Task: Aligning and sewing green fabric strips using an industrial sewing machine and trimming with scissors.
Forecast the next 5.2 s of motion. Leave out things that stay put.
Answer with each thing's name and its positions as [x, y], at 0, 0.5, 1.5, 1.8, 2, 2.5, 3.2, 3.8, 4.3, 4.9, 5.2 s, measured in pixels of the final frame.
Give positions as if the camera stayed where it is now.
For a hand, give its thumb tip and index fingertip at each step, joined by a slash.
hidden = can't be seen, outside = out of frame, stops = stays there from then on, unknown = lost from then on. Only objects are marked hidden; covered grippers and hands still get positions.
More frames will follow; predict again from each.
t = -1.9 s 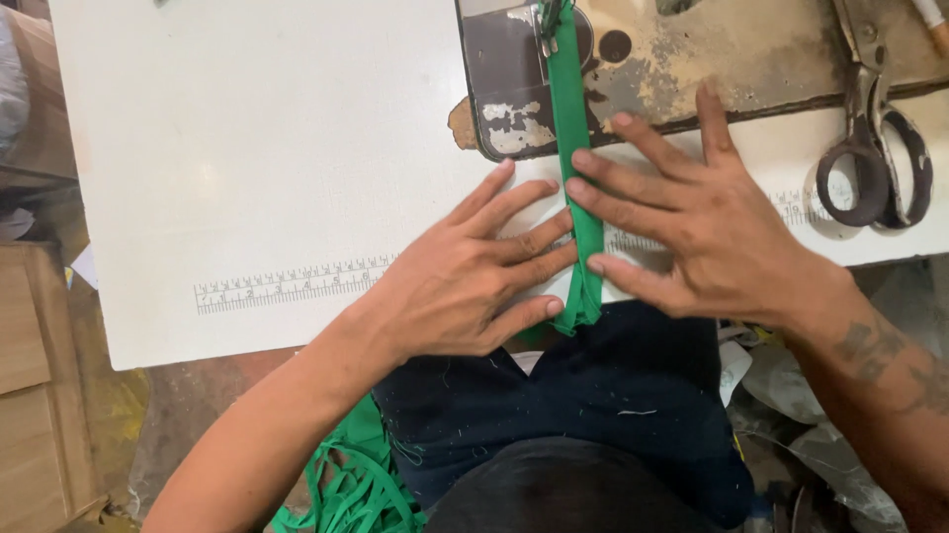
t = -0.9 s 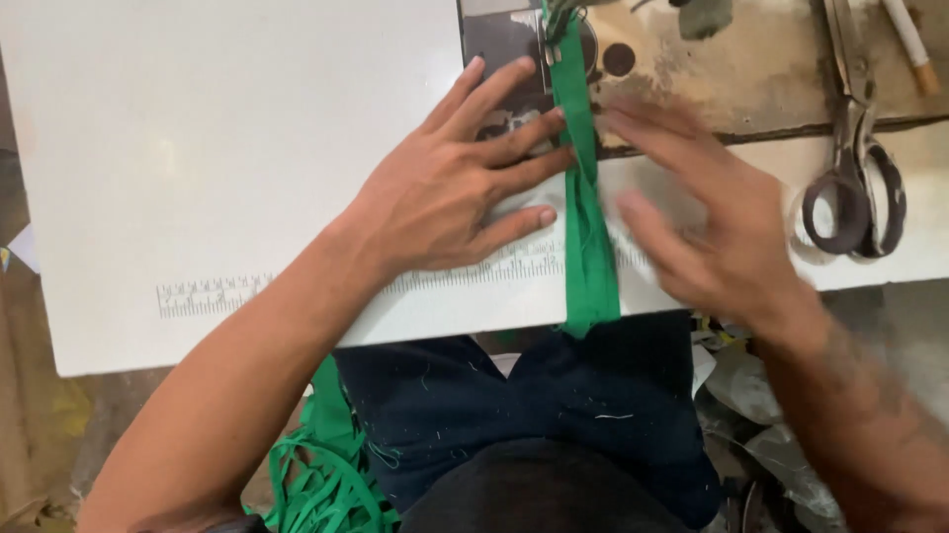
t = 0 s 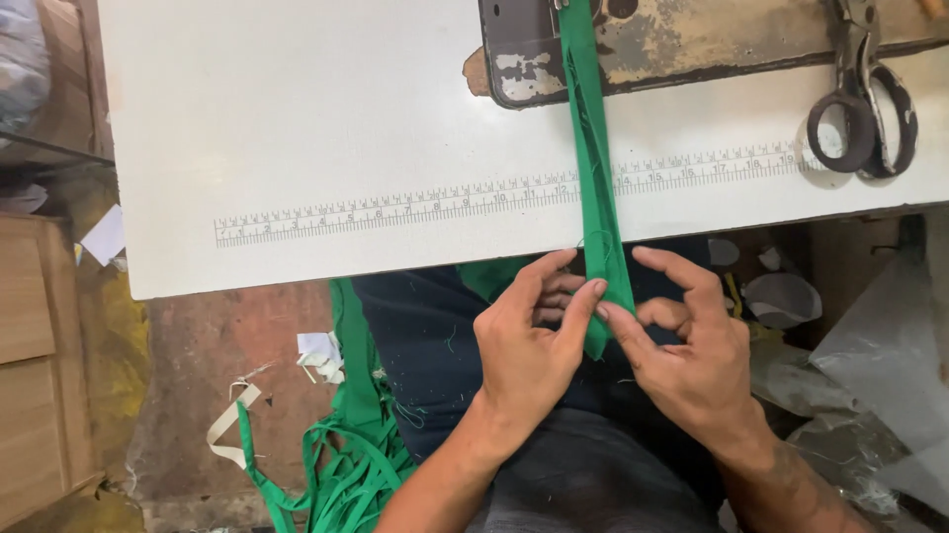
green fabric strip: [596, 178] [593, 188] [592, 172] [592, 160] [586, 161] [589, 133] [586, 110] [583, 103] [590, 156] [592, 191] [597, 195]
left hand: [599, 284]/[571, 252] [589, 281]/[560, 268] [580, 290]/[568, 282] [588, 211]/[589, 150] [578, 207]/[583, 154] [567, 206]/[586, 153] [557, 199]/[584, 147] [549, 133]/[573, 82] [564, 255]/[544, 226] [591, 295]/[584, 270] [565, 210]/[544, 175]
right hand: [616, 307]/[651, 254] [608, 310]/[666, 221] [621, 311]/[581, 228] [612, 313]/[584, 231] [584, 332]/[569, 273] [587, 179]/[575, 82] [570, 205]/[568, 81] [577, 134]/[564, 21] [595, 290]/[604, 258] [612, 313]/[630, 236] [615, 315]/[595, 241]

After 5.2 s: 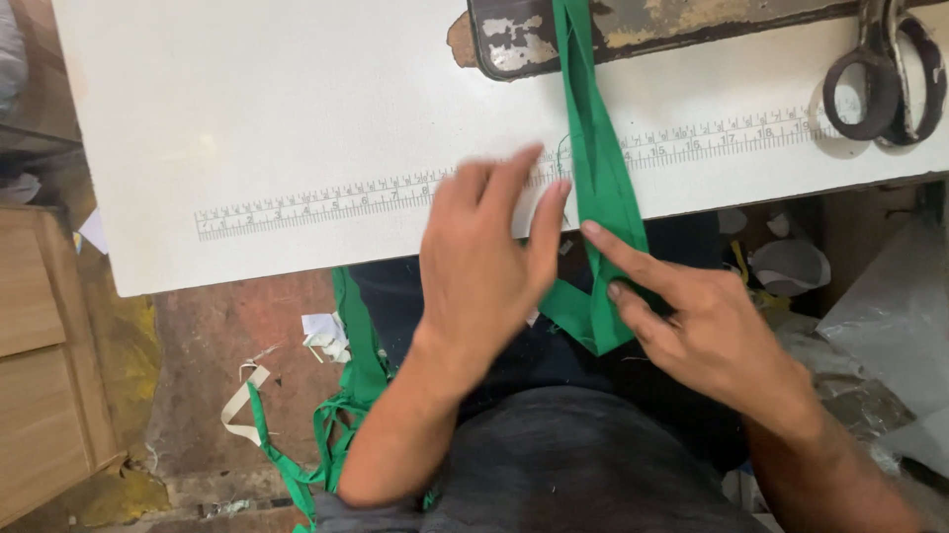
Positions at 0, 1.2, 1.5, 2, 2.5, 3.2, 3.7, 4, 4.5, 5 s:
green fabric strip: [599, 175] [594, 141] [597, 142] [594, 130] [597, 138] [583, 137] [584, 119] [584, 102] [581, 64] [586, 123]
large metal scissors: [879, 41] [686, 355] [661, 352] [846, 43] [828, 33] stops
left hand: [565, 196]/[541, 158] [548, 158]/[538, 158] [542, 164]/[530, 156] [601, 226]/[569, 197] [595, 218]/[589, 158] [565, 231]/[576, 172] [568, 250]/[588, 190] [555, 198]/[577, 154] [544, 115]/[568, 73] [552, 180]/[556, 110]
right hand: [619, 302]/[598, 225] [778, 434]/[699, 347] [693, 439]/[680, 338] [800, 115]/[815, 65] [603, 205]/[640, 212] [587, 196]/[573, 79] [590, 217]/[575, 114] [589, 183]/[570, 74] [592, 100]/[561, 2] [592, 275]/[607, 237]

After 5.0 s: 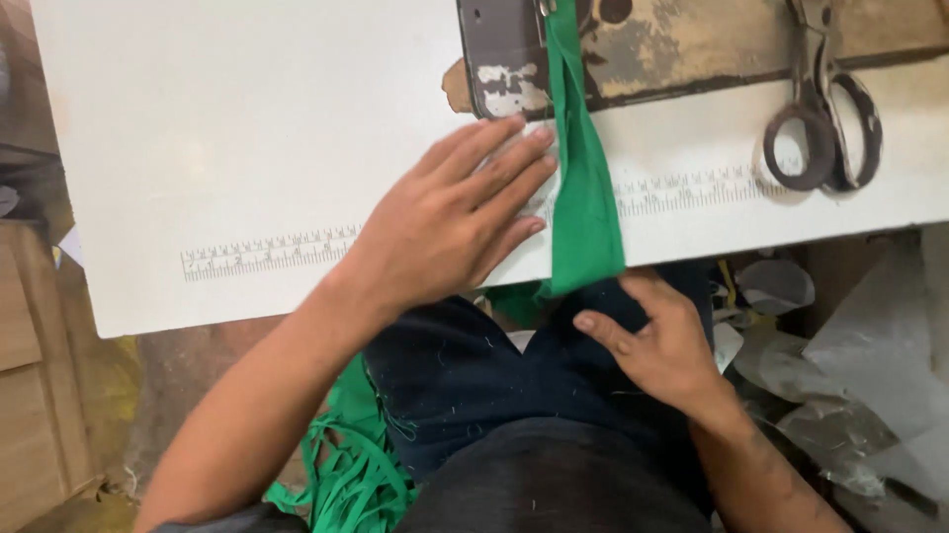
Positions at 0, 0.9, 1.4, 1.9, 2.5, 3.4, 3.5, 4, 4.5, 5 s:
green fabric strip: [581, 166] [584, 209] [587, 227] [574, 176] [570, 150] [571, 126] [567, 127] [588, 141] [584, 198] [583, 193]
left hand: [548, 226]/[553, 158] [587, 343]/[579, 318] [564, 285]/[575, 220] [558, 289]/[579, 228] [556, 303]/[575, 235] [528, 163]/[555, 116] [526, 153]/[553, 106] [504, 294]/[491, 295] [570, 329]/[549, 300] [590, 335]/[587, 307]
right hand: [586, 313]/[601, 273] [608, 345]/[576, 285] [612, 369]/[634, 302] [597, 229]/[599, 146] [591, 253]/[567, 182] [585, 132]/[551, 68] [588, 122]/[555, 65] [653, 300]/[657, 284] [606, 330]/[652, 271] [612, 334]/[579, 273]

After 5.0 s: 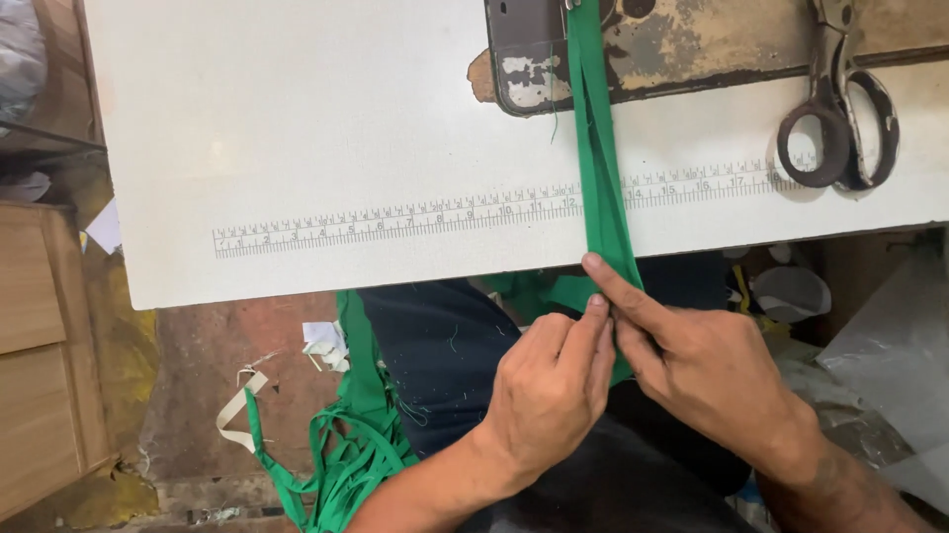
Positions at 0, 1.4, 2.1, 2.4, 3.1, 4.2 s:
green fabric strip: [601, 185] [600, 141] [590, 132] [592, 130] [595, 105] [599, 219]
left hand: [604, 324]/[601, 296] [574, 239]/[594, 173] [581, 262]/[595, 190] [578, 264]/[595, 193] [560, 165]/[583, 111] [586, 337]/[556, 297]
right hand: [625, 326]/[594, 264] [602, 205]/[615, 105] [614, 191]/[588, 134] [611, 203]/[588, 137] [611, 132]/[577, 62] [703, 281]/[752, 233]

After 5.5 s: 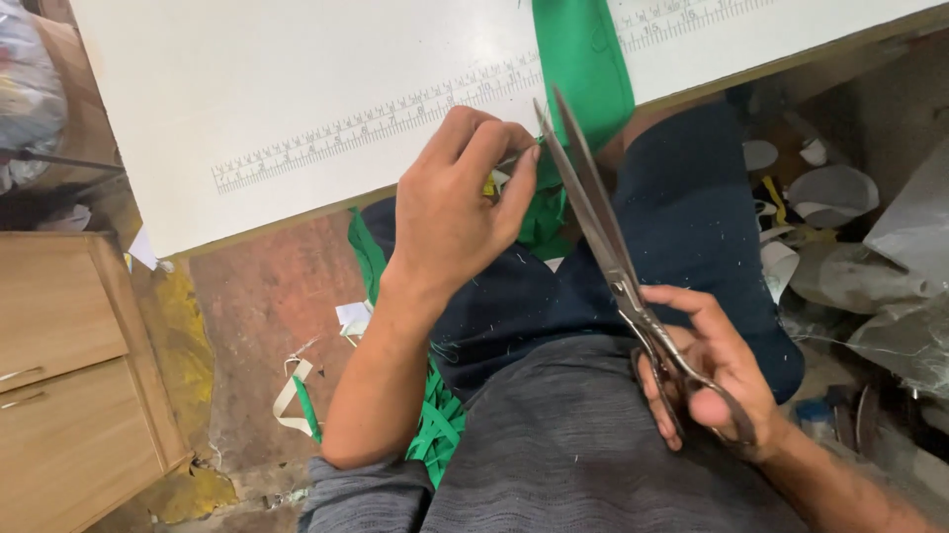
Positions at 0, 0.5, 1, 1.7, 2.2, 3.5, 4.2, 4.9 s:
green fabric strip: [586, 81] [577, 49] [576, 30] [580, 7] outside outside outside [584, 10]
large metal scissors: [635, 308] outside outside stops
left hand: [525, 145]/[523, 154] [557, 179]/[534, 156] [596, 188]/[576, 159] [611, 190]/[605, 147] [557, 54]/outside [534, 94]/[567, 40] outside [580, 150]/[539, 126]
right hand: [694, 398]/[645, 291] [784, 96]/outside [616, 41]/outside [626, 100]/[570, 44] [611, 102]/[566, 54] [587, 32]/outside outside [617, 121]/[628, 95]

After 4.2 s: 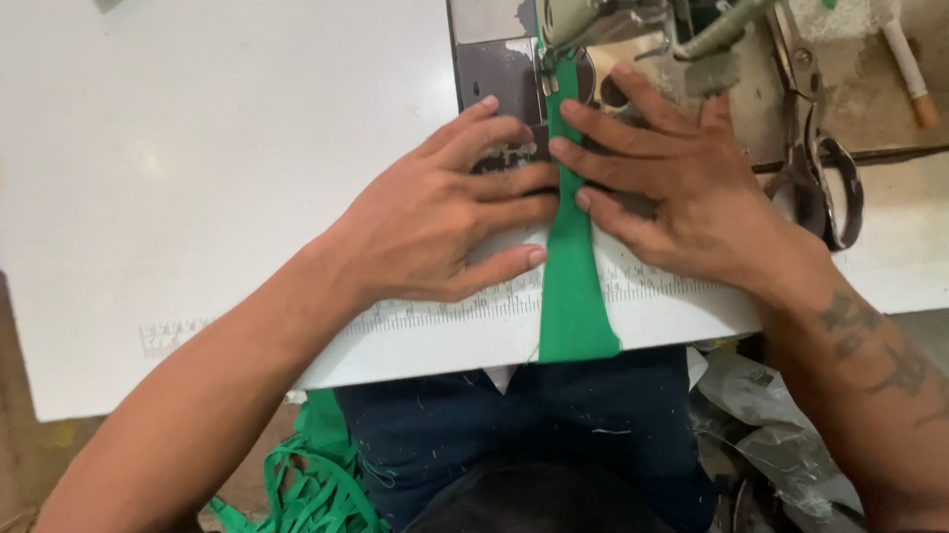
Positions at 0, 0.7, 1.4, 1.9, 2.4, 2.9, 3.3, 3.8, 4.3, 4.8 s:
green fabric strip: [569, 207] [596, 291] [586, 280] [583, 279] [575, 238] [578, 234] [576, 224] [571, 196] [586, 221] [574, 269]
left hand: [544, 264]/[557, 209] [575, 432]/[536, 384] [575, 401]/[578, 377] [566, 330]/[566, 287] [554, 324]/[565, 266] [540, 332]/[573, 285] [532, 348]/[570, 295] [522, 248]/[562, 213] [625, 391]/[600, 381] [544, 345]/[522, 310]
right hand: [590, 194]/[559, 148] [608, 386]/[620, 358] [621, 397]/[586, 329] [608, 391]/[566, 313] [602, 272]/[604, 171] [588, 294]/[567, 198] [582, 303]/[566, 226] [588, 221]/[563, 147] [607, 321]/[635, 248] [605, 343]/[619, 305]

